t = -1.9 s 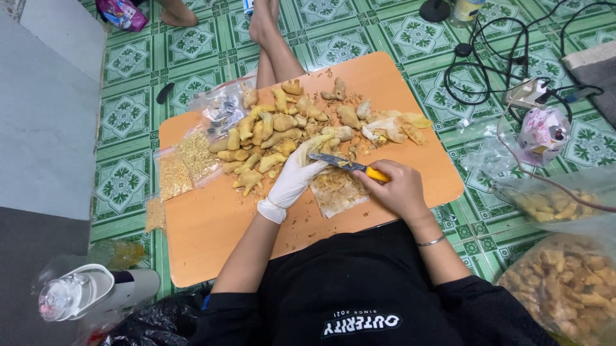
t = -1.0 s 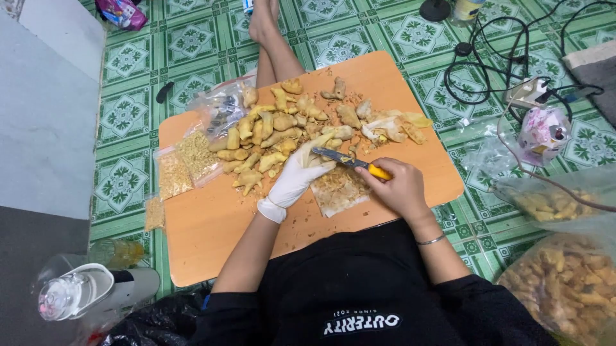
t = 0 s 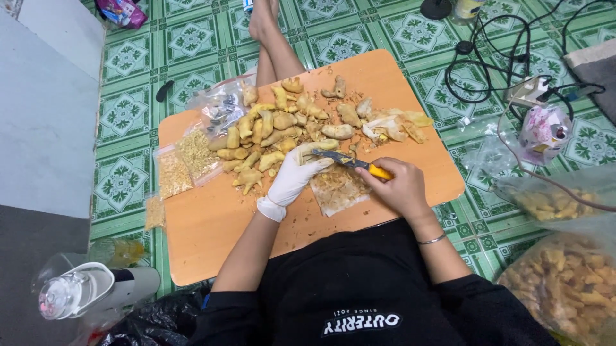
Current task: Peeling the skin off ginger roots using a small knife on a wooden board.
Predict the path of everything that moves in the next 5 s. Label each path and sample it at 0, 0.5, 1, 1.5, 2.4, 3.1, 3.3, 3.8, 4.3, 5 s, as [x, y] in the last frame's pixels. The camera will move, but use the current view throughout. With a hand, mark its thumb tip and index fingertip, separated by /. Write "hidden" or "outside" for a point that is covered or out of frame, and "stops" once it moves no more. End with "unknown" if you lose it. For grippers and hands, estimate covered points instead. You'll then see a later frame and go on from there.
left hand: [330, 161]/[328, 144] [332, 161]/[329, 148] [332, 161]/[330, 149] [329, 157]/[321, 134] [332, 156]/[323, 127] [330, 159]/[323, 132] [333, 161]/[326, 132] [328, 160]/[321, 134] [333, 162]/[325, 136] [334, 165]/[326, 137]

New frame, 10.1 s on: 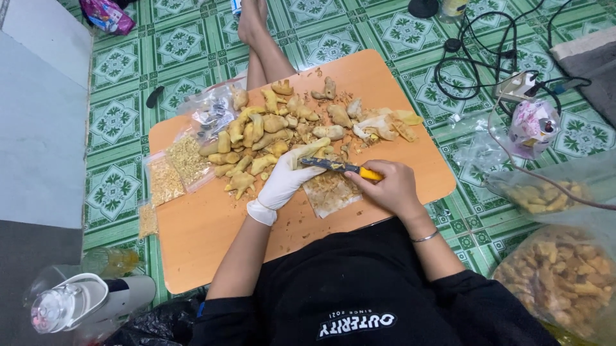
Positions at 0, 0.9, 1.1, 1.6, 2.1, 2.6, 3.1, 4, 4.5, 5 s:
yellow-handled knife: [342, 166] [342, 165] [342, 166] [343, 161] [349, 155] [346, 158] [344, 165] [344, 165] [350, 157] [357, 152]
left hand: [330, 172]/[324, 143] [333, 180]/[330, 153] [333, 182]/[328, 154] [329, 175]/[322, 149] [337, 181]/[330, 154] [330, 170]/[323, 145] [332, 170]/[323, 139] [331, 168]/[322, 138] [325, 164]/[319, 138] [314, 160]/[314, 139]
right hand: [352, 175]/[365, 179] [350, 176]/[364, 178] [349, 175]/[363, 178] [351, 172]/[365, 175] [357, 165]/[367, 172] [355, 170]/[365, 173] [353, 174]/[365, 177] [352, 174]/[364, 177] [358, 167]/[367, 172] [379, 153]/[375, 172]

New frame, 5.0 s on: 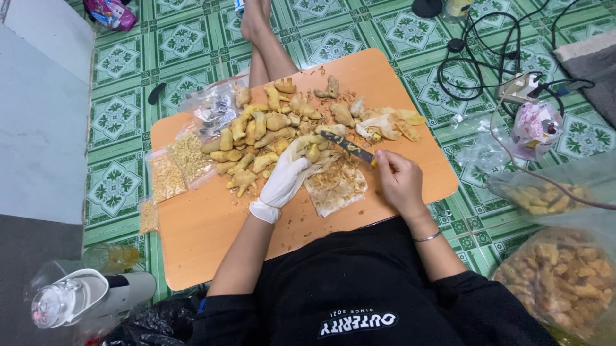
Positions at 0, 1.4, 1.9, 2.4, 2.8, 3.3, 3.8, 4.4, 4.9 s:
yellow-handled knife: [358, 152] [363, 155] [351, 154] [350, 167] [350, 170] [358, 159] [350, 168] stops
ginger root piece: [314, 153] [296, 158] [315, 148] [325, 167] [327, 163] [324, 163] [322, 158] stops
left hand: [316, 158]/[316, 138] [288, 142]/[302, 153] [320, 157]/[318, 130] [320, 169]/[329, 147] [323, 167]/[332, 144] [326, 168]/[327, 142] [333, 174]/[328, 139] [329, 171]/[324, 143] [332, 169]/[329, 149]
right hand: [381, 152]/[377, 171] [384, 153]/[376, 174] [369, 158]/[371, 170] [367, 158]/[380, 183] [366, 160]/[377, 185] [382, 150]/[384, 180] [368, 160]/[381, 183] stops

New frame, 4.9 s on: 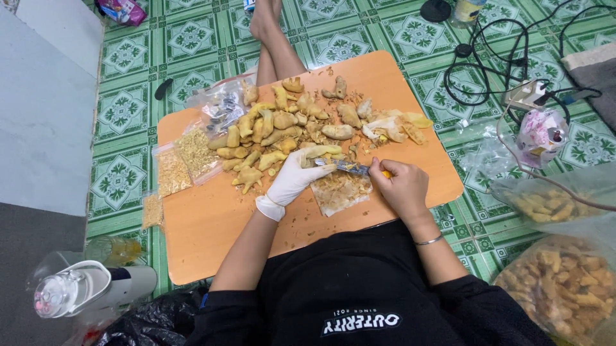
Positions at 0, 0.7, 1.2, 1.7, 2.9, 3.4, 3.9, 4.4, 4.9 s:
yellow-handled knife: [354, 168] [356, 161] [358, 157] [370, 145] [363, 146] [361, 155] [356, 164] stops
ginger root piece: [322, 160] [323, 156] [325, 152] [322, 148] [321, 145] [322, 147] stops
left hand: [337, 170]/[334, 149] [338, 163]/[330, 142] [337, 163]/[330, 137] [329, 157]/[323, 133] [329, 155]/[322, 129] [331, 155]/[323, 129] [330, 158]/[322, 131] [335, 167]/[328, 137] [337, 167]/[330, 136]
right hand: [374, 161]/[385, 182] [371, 161]/[384, 177] [376, 157]/[383, 172] [381, 156]/[384, 166] [377, 157]/[381, 166] [382, 161]/[382, 170] [379, 157]/[388, 182] stops

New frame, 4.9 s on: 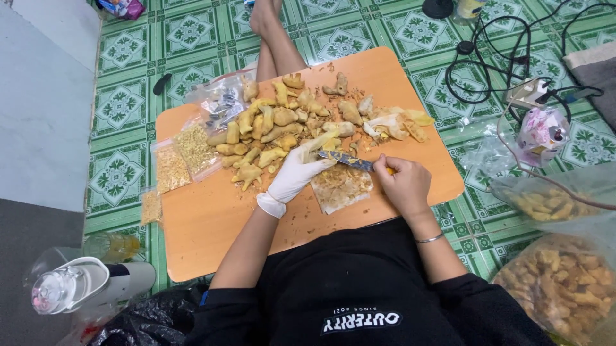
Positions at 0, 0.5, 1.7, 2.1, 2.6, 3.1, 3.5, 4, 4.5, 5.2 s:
ginger root piece: [327, 148] [326, 148] [326, 148] [326, 148] [327, 147] [325, 146] [325, 145] [325, 146] [325, 148] [314, 146]
left hand: [339, 165]/[333, 134] [336, 164]/[329, 133] [336, 164]/[329, 134] [336, 164]/[330, 135] [338, 161]/[330, 133] [335, 162]/[326, 133] [332, 161]/[324, 133] [331, 158]/[323, 133] [331, 157]/[324, 136] [330, 151]/[319, 130]
right hand: [382, 157]/[387, 180] [382, 157]/[386, 180] [382, 158]/[388, 181] [382, 158]/[388, 181] [383, 157]/[388, 180] [382, 158]/[386, 181] [383, 158]/[388, 181] [383, 158]/[387, 181] [383, 157]/[388, 180] [366, 172]/[373, 164]

